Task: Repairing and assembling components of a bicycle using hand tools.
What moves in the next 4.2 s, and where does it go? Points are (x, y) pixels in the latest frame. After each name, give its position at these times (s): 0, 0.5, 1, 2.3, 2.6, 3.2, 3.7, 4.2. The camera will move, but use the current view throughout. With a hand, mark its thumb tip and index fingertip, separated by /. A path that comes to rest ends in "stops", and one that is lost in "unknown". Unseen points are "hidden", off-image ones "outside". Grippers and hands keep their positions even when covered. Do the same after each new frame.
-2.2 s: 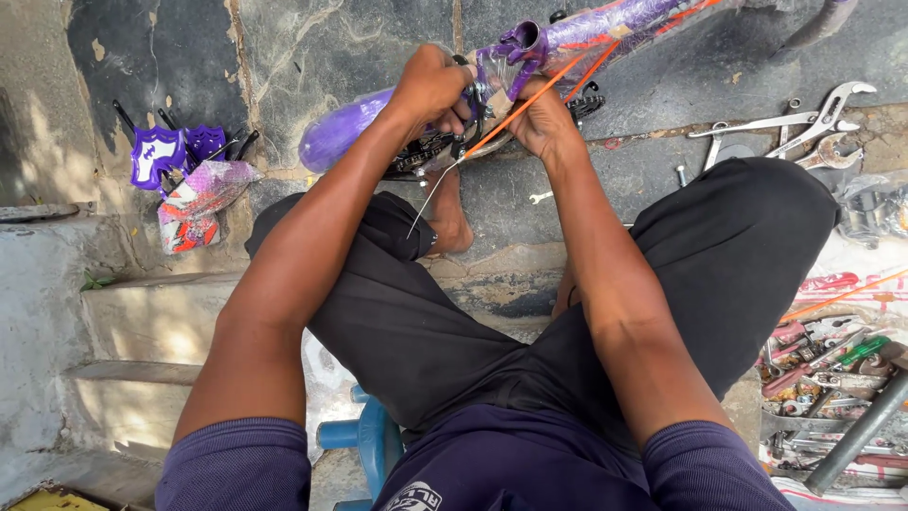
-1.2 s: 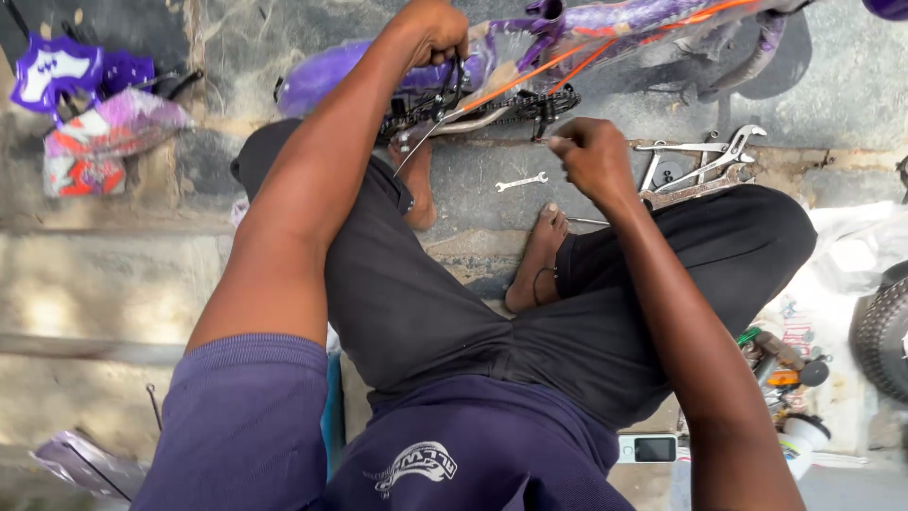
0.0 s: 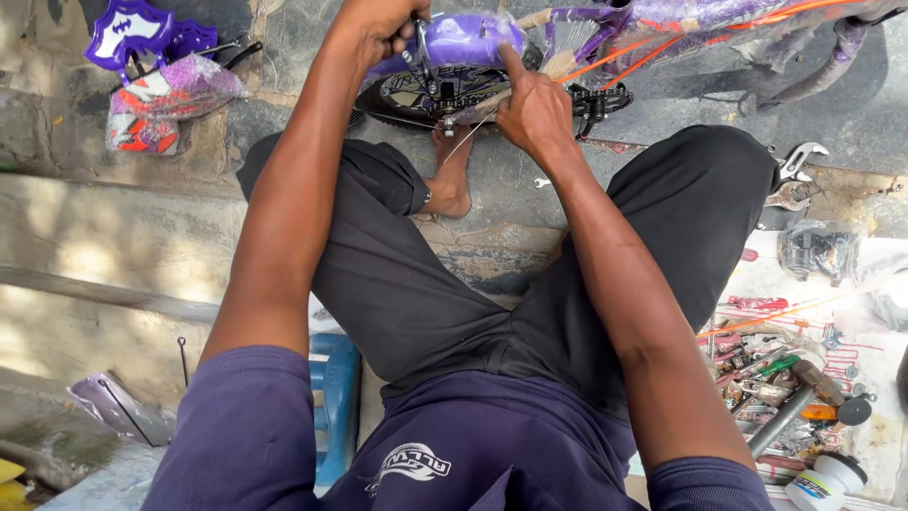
black bicycle brake caliper: (424, 57) (434, 68) (471, 76) (490, 89) (516, 103) (514, 155) (506, 163) (507, 164)
purple mudguard: (454, 38) (295, 87) (295, 87) (295, 87) (295, 87) hidden hidden hidden
small silver nut: hidden hidden (506, 54) hidden hidden (535, 148) (526, 147) (527, 149)
left hand: (427, 12)/(422, 22) (450, 28)/(439, 36) (483, 44)/(475, 61) (499, 50)/(490, 72) (510, 36)/(496, 60) (523, 142)/(523, 147) (516, 140)/(510, 153) (517, 142)/(509, 153)
right hand: (517, 101)/(509, 36) (521, 62)/(523, 48) (504, 61)/(510, 47) (511, 58)/(512, 57) (527, 63)/(525, 61) (548, 135)/(541, 139) (533, 143)/(528, 139) (539, 145)/(533, 140)

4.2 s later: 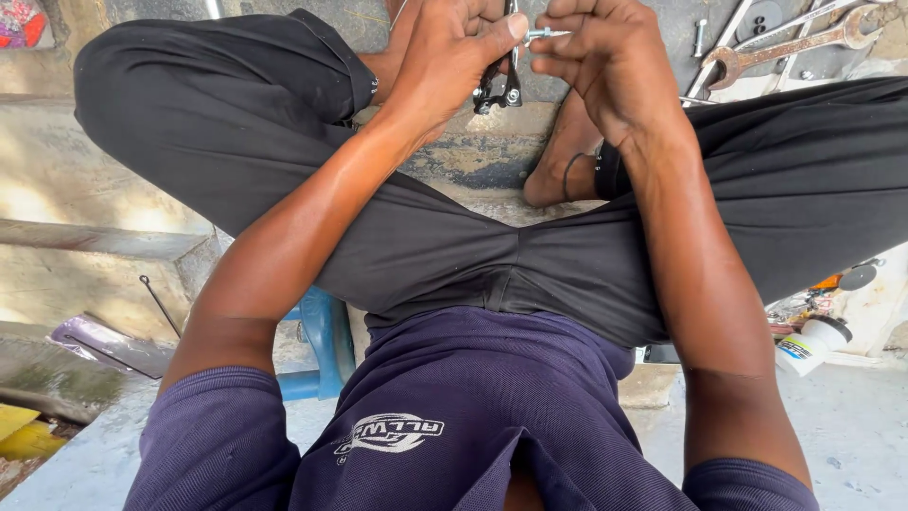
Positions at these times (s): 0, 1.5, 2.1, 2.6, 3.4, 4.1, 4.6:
black bicycle brake caliper: (508, 60) (497, 62) (486, 57) (498, 54) (491, 48) (490, 53) (495, 47)
small silver nut: (539, 34) (529, 42) (538, 26) (520, 35) (522, 39) stops
left hand: (522, 22)/(511, 42) (513, 19)/(495, 34) outside/(496, 4) outside/(509, 18) (481, 1)/(507, 19) (486, 5)/(507, 27) (491, 5)/(509, 18)
right hand: (557, 27)/(548, 16) (519, 54)/(529, 36) (546, 19)/(543, 9) (527, 31)/(532, 26) (582, 4)/outside (516, 49)/(534, 32) (560, 53)/(532, 28)

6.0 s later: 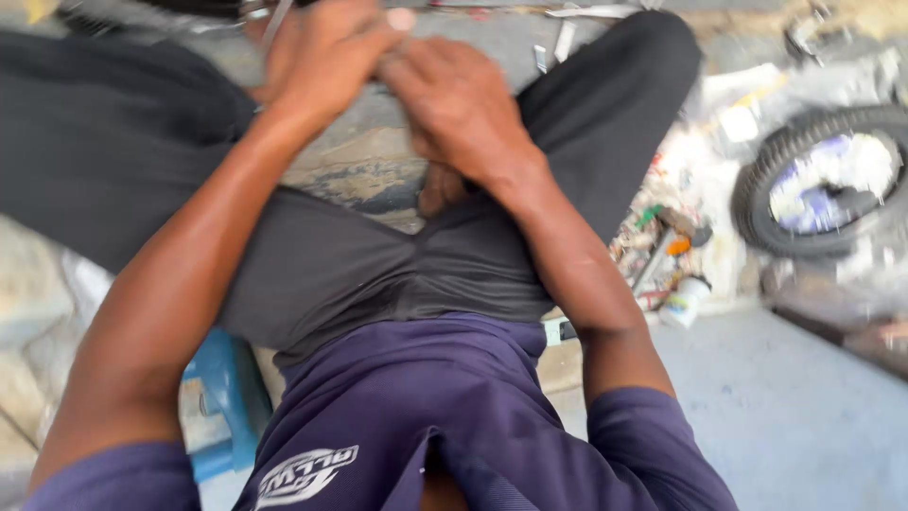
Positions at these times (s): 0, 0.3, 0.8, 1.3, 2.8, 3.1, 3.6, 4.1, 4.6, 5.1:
black bicycle brake caliper: (275, 20) (277, 86) (299, 131) (325, 109) (281, 140) (288, 142) (300, 146) (293, 129) (284, 152) (295, 137)
pink-handled screwdriver: (545, 100) (545, 100) (558, 108) hidden (459, 292) (457, 293) (468, 307) (454, 304) (453, 306) (462, 301)
left hand: (396, 23)/(373, 51) (234, 27)/(228, 88) (248, 104)/(276, 150) (253, 108)/(304, 135) (206, 127)/(264, 157) (214, 128)/(270, 160) (220, 125)/(273, 171) (216, 118)/(271, 143) (206, 128)/(255, 153) (219, 131)/(272, 156)
right hand: (413, 104)/(379, 67) (651, 119)/(673, 98) (589, 130)/(594, 105) unknown

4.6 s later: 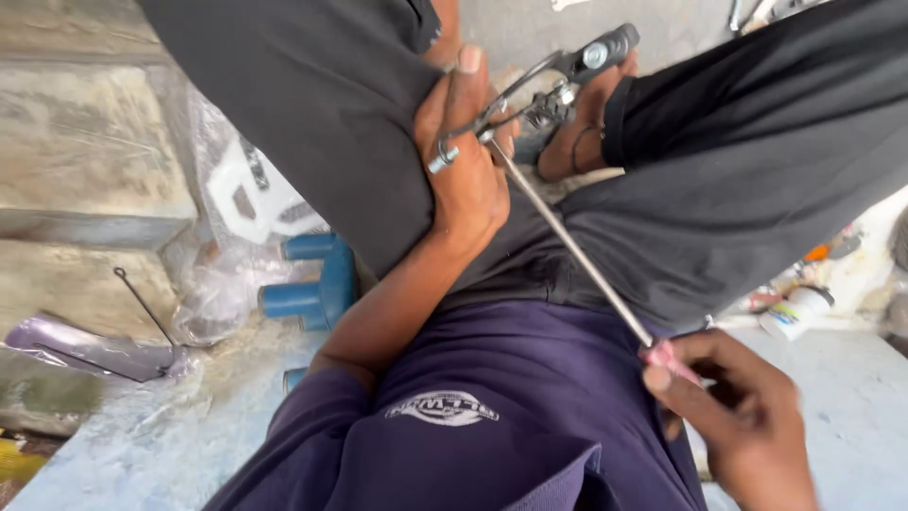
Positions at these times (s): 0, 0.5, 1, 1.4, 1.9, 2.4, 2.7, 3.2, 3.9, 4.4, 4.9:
black bicycle brake caliper: (532, 97) (549, 82) (533, 86) (535, 86) (544, 81) (529, 71) (523, 74) (513, 60) (504, 50) (593, 27) outside
pink-handled screwdriver: (603, 287) (604, 286) (597, 290) (601, 288) (590, 285) (615, 283) (615, 290) (581, 277) (581, 268) (855, 155) (820, 147)
left hand: (467, 56)/(494, 92) (477, 62)/(507, 98) (465, 45)/(501, 101) (465, 41)/(507, 78) (481, 33)/(503, 35) (472, 36)/(507, 75) (458, 34)/(496, 66) (452, 20)/(489, 58) (465, 24)/(495, 60) outside outside
right hand: (662, 367)/(661, 357) (648, 386)/(654, 349) (634, 384)/(657, 346) (638, 375)/(668, 337) (641, 382)/(642, 350) (664, 373)/(657, 347) (645, 369)/(680, 335) (629, 384)/(645, 361) (661, 360)/(624, 343) (833, 142)/(834, 146) (597, 35)/(591, 25)

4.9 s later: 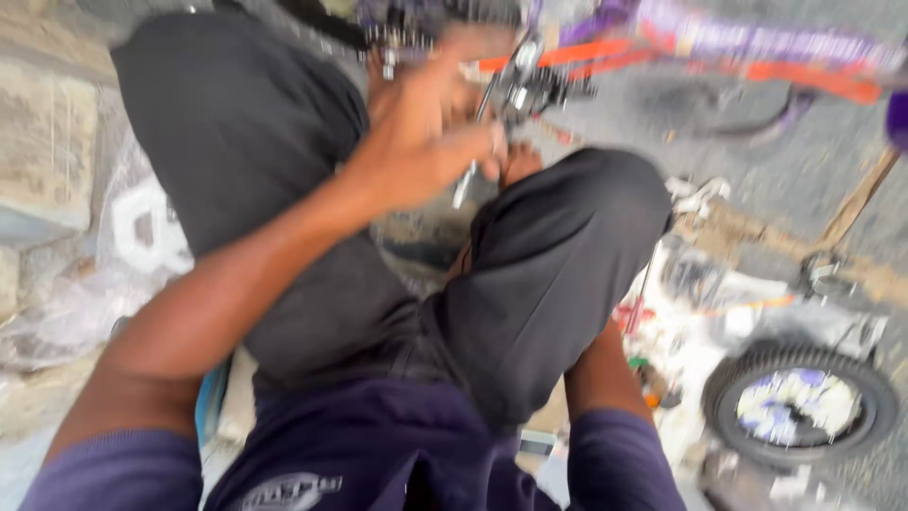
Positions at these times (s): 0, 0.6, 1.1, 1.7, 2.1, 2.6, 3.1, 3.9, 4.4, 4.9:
black bicycle brake caliper: (511, 92) (490, 56) (480, 191) (459, 290) (466, 238) (453, 243) (468, 313) (477, 332) (466, 338) (460, 342)
small open-ended wrench: hidden hidden (522, 244) (445, 312) (502, 273) (483, 253) (529, 305) (500, 336) (508, 342) (478, 322)
left hand: (495, 133)/(503, 54) (491, 81)/(512, 1) (474, 230)/(501, 163) (414, 284)/(470, 249) (450, 267)/(480, 199) (461, 263)/(469, 189) (475, 251)/(499, 284) (482, 270)/(515, 290) (481, 274)/(510, 299) (479, 276)/(503, 303)
right hand: (511, 153)/(509, 144) (650, 210)/(654, 207) (553, 255)/(541, 249) (490, 298)/(487, 285) (514, 253)/(537, 240) (489, 243)/(502, 230) (506, 298)/(526, 283) (496, 316)/(512, 311) (539, 333)/(546, 317) (498, 313)/(517, 306)

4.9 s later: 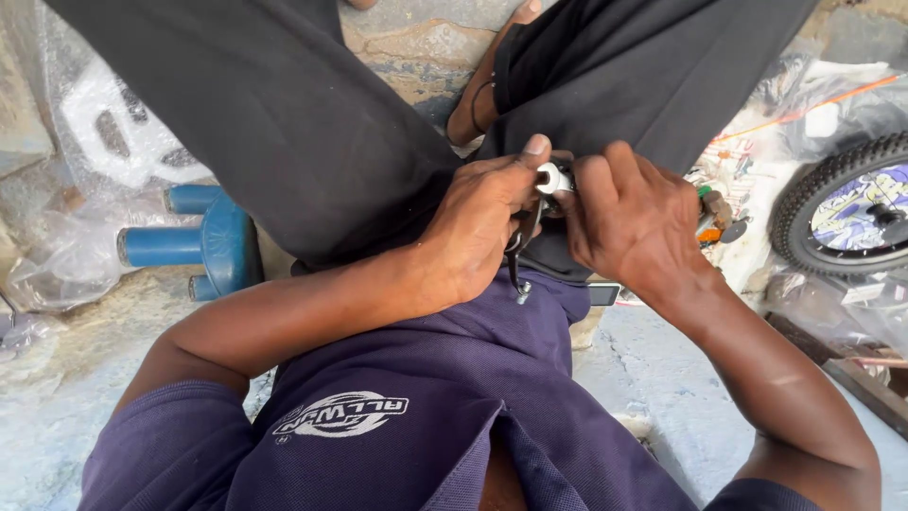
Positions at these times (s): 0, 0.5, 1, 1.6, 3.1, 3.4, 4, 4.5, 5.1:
black bicycle brake caliper: (528, 227) (534, 230) (536, 229) (532, 230) (536, 225) (538, 217) (466, 196) (446, 203) (523, 206)
small open-ended wrench: (562, 180) (589, 172) (630, 180) (584, 187) (602, 188) (594, 195) (609, 159) (542, 177) (558, 221)
left hand: (538, 144)/(568, 173) (541, 147)/(572, 185) (542, 154)/(575, 180) (559, 147)/(577, 189) (556, 147)/(579, 177) (557, 148)/(575, 175) (468, 108)/(514, 154) (391, 162)/(395, 107) (526, 140)/(559, 174)
right hand: (565, 186)/(589, 169) (653, 182)/(604, 149) (642, 191)/(645, 183) (626, 195)/(617, 166) (611, 196)/(631, 182) (596, 192)/(630, 181) (594, 181)/(597, 173) (524, 188)/(529, 176) (571, 231)/(558, 229)

